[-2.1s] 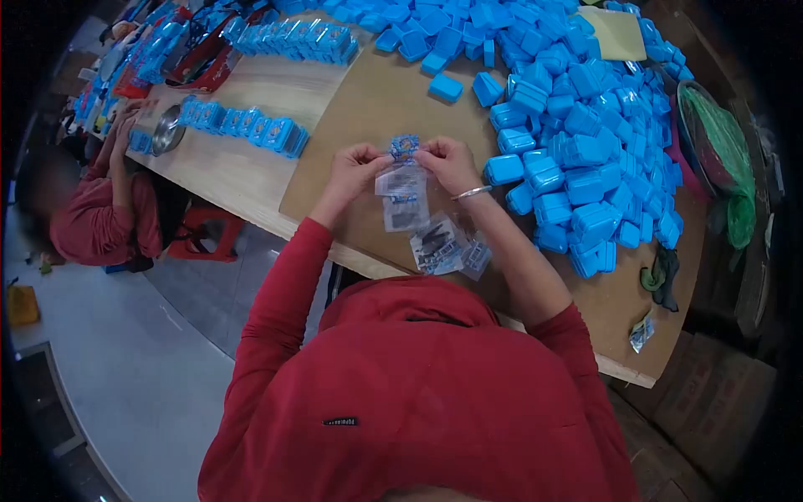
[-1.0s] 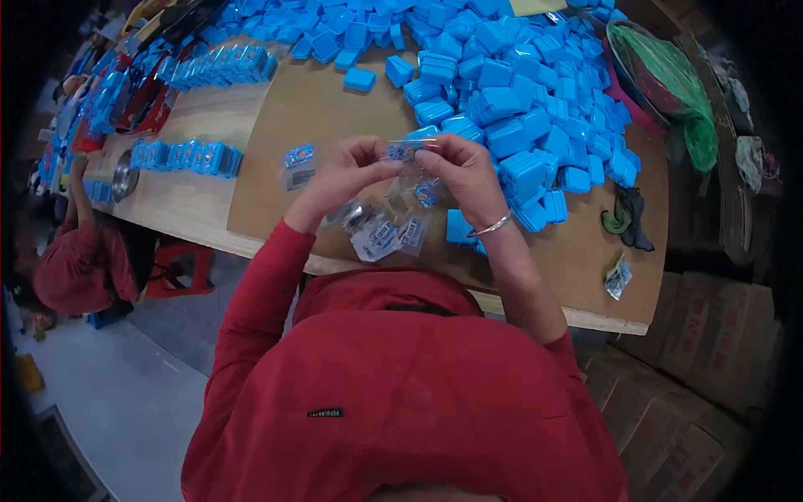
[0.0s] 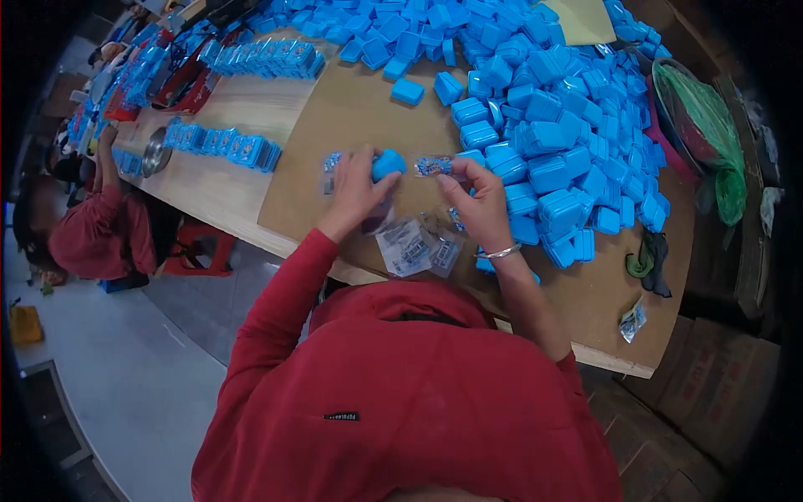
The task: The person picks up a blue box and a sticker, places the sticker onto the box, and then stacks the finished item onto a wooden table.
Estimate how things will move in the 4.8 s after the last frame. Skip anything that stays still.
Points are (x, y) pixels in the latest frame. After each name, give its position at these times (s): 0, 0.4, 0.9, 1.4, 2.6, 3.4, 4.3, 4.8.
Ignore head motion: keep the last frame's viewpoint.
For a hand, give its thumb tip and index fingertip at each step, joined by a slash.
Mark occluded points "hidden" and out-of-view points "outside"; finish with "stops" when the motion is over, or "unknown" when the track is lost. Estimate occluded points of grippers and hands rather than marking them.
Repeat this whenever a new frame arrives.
blue plastic box: (388, 166) (390, 169) (401, 184) (425, 180) (284, 206) stops
blue plastic box: (469, 112) (469, 112) (469, 112) (469, 112) (469, 112) (469, 112) (469, 112) (418, 138)
clear sleeve with cartoon sticker: (433, 166) (433, 170) (440, 179) (445, 173) (284, 206) stops
clear sleeve with cartoon sticker: hidden hidden hidden hidden (343, 157) (447, 143) (492, 203) (466, 185)
left hand: (395, 177)/(378, 157) (397, 175)/(391, 153) (415, 202)/(408, 162) (432, 191)/(429, 158) (275, 207)/(259, 197) (381, 144)/(372, 150) (462, 122)/(453, 112) (415, 136)/(403, 124)
right hand: (440, 180)/(441, 172) (435, 185)/(432, 180) (442, 194)/(438, 190) (413, 216)/(474, 131) (353, 149)/(360, 141) (456, 156)/(459, 155) (504, 206)/(508, 189) (473, 193)/(484, 182)

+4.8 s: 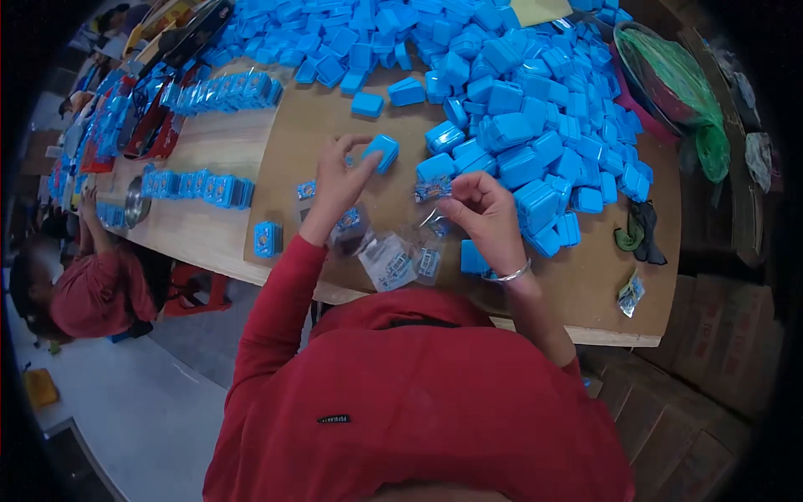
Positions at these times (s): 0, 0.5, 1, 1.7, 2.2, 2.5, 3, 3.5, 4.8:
blue plastic box: (266, 240) (266, 240) (266, 240) (266, 240) (266, 240) (266, 240) (266, 240) (266, 240) (244, 235)
blue plastic box: (381, 153) (376, 157) (383, 172) (381, 194) (378, 202) (380, 212) (386, 195) (398, 206) (265, 238)
clear sleeve with cartoon sticker: (266, 240) (266, 240) (266, 240) (266, 240) (266, 240) (266, 240) (266, 240) (266, 240) (244, 235)
clear sleeve with cartoon sticker: (433, 196) (415, 207) (432, 170) (428, 184) (428, 186) (423, 191) (406, 178) (404, 201) (270, 236)
left hand: (377, 153)/(364, 141) (397, 206)/(394, 198) (389, 189)/(377, 163) (379, 210)/(371, 178) (377, 225)/(366, 187) (375, 238)/(365, 198) (377, 210)/(367, 179) (405, 220)/(388, 175) (264, 246)/(225, 229)
right hand: (442, 203)/(452, 190) (416, 218)/(419, 214) (438, 188)/(441, 181) (432, 186)/(424, 176) (423, 203)/(418, 193) (413, 215)/(413, 205) (380, 235)/(422, 145) (391, 236)/(421, 151) (312, 229)/(296, 186)

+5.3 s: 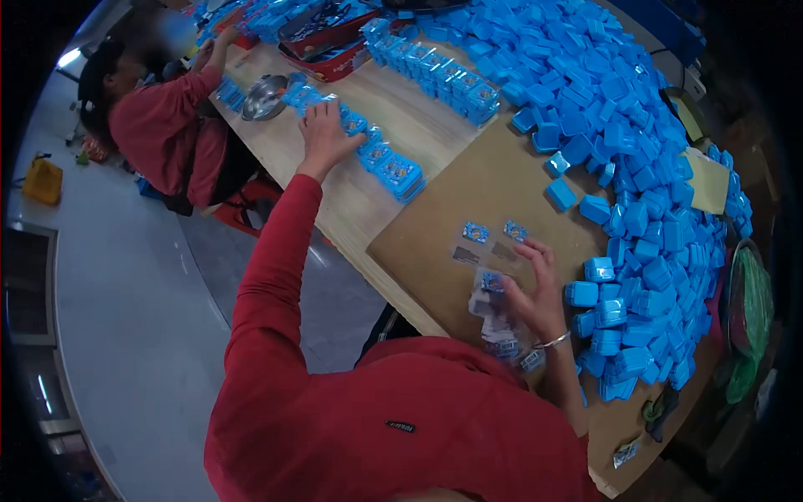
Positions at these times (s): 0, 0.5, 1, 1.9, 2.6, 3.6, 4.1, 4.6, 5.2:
blue plastic box: (329, 113) (355, 131) (344, 123) stops
blue plastic box: (350, 124) (369, 141) (356, 129) stops
clear sleeve with cartoon sticker: (329, 113) (355, 131) (344, 123) stops
clear sleeve with cartoon sticker: (350, 124) (369, 141) (356, 129) stops
clear sleeve with cartoon sticker: (513, 235) (507, 231) (506, 252) (500, 241) (501, 239) (504, 238) (504, 241) (505, 238) (513, 237)
left hand: (359, 134)/(336, 100) (380, 143)/(356, 114) (499, 263)/(495, 264) (290, 89)/(292, 93) (300, 86)/(296, 75) (299, 75)/(296, 80) (309, 72)/(309, 82) (312, 70)/(319, 79) (289, 68)/(283, 68)
right hand: (509, 279)/(519, 250) (519, 239)/(527, 239) (509, 266)/(510, 264) (504, 248)/(512, 252) (505, 247)/(512, 250) (508, 247)/(515, 250) (509, 248)/(516, 250) (508, 247)/(516, 250) (515, 247)/(518, 251)

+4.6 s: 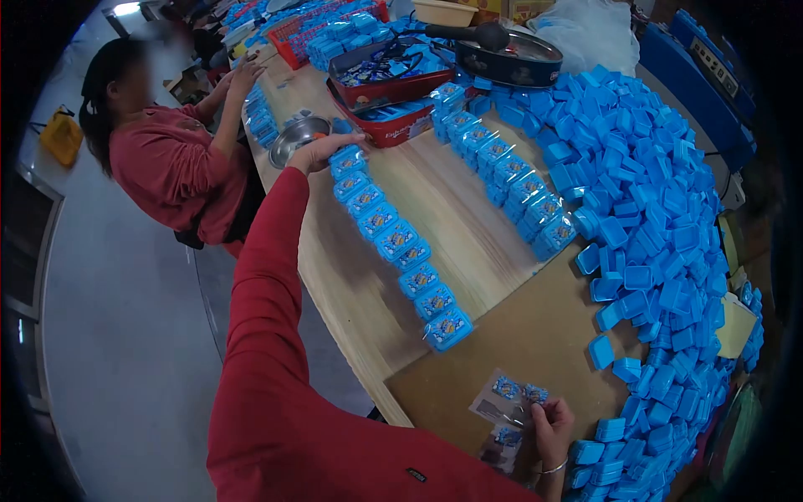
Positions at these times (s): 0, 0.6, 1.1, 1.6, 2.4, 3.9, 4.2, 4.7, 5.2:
blue plastic box: (587, 453) (587, 453) (587, 453) (588, 454) (551, 465) (554, 495) (552, 501) (509, 462) (457, 430)
clear sleeve with cartoon sticker: (534, 397) (543, 401) (538, 469) (583, 501) outside (571, 494) outside (510, 463) (458, 430)
clear sleeve with cartoon sticker: (504, 392) (504, 392) (504, 392) (504, 392) (504, 392) (504, 392) (504, 392) (504, 392) (512, 407)
left hand: (362, 134)/(368, 146) (334, 132)/(326, 126) (528, 479)/(520, 479) (580, 478)/(594, 454) (553, 489)/(561, 473) outside/(569, 476) outside/(567, 490) (508, 482)/(513, 458) (483, 440)/(486, 417)
right hand: (535, 408)/(542, 411) (542, 414)/(544, 417) (550, 486)/(553, 486) outside outside outside/(607, 501) outside outside/(575, 489) (523, 415)/(533, 408)

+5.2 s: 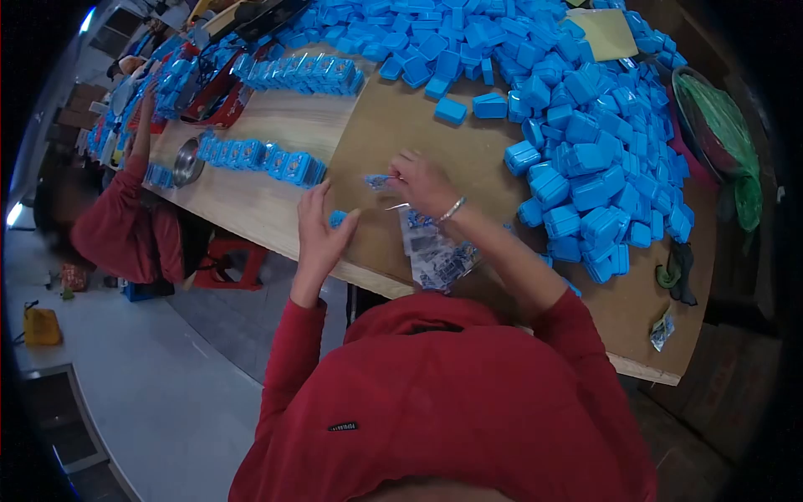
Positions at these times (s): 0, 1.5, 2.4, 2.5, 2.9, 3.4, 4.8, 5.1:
blue plastic box: (522, 157) (527, 153) (466, 191) (466, 197) (462, 205) (475, 219) (501, 211) (485, 215)
clear sleeve with cartoon sticker: (379, 183) (536, 230) (510, 207) (517, 208) (512, 209) (520, 215) (503, 212) (485, 215)
left hand: (354, 209)/(338, 189) (519, 159)/(517, 143) (447, 196)/(457, 167) (447, 206)/(458, 175) (441, 218)/(451, 181) (458, 237)/(463, 198) (496, 222)/(493, 193) (478, 232)/(474, 201)
right hand: (391, 181)/(393, 171) (548, 228)/(551, 229) (508, 234)/(513, 219) (510, 231)/(511, 210) (509, 234)/(509, 214) (517, 230)/(515, 220) (487, 234)/(561, 164) (474, 242)/(532, 172)

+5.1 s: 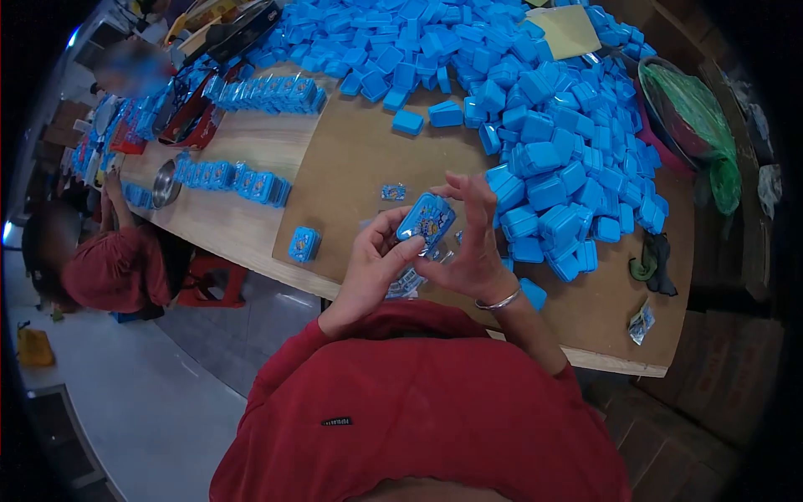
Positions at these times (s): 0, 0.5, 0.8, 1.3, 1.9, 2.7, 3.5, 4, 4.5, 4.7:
blue plastic box: (304, 243) (300, 245) (297, 243) (205, 191) (219, 176) hidden hidden hidden hidden hidden
blue plastic box: (427, 222) (318, 252) (313, 250) (217, 192) (232, 178) hidden hidden hidden hidden hidden
clear sleeve with cartoon sticker: (304, 243) (300, 245) (297, 243) (205, 191) (219, 176) hidden hidden hidden hidden hidden
clear sleeve with cartoon sticker: (427, 222) (318, 252) (313, 250) (217, 192) (232, 178) hidden hidden hidden hidden hidden
wrapped blue box with sticker: (276, 191) (276, 191) (276, 191) (276, 191) (276, 191) (268, 193) (245, 180) (261, 186) stops
left hand: (419, 239)/(418, 209) (296, 256)/(285, 242) (331, 265)/(281, 233) (229, 196)/(196, 185) (250, 181)/(222, 171) (240, 192)/(229, 197) (227, 189)/(225, 192) (233, 199)/(223, 203) (281, 202)/(240, 204) (284, 211)/(244, 212)
right hand: (419, 249)/(461, 176) (322, 269)/(303, 216) (330, 271)/(313, 212) (354, 242)/(338, 195) (283, 217)/(285, 185) (263, 202)/(252, 165) (232, 198)/(230, 158) (259, 209)/(248, 165) (346, 178)/(347, 156) (409, 186)/(415, 175)

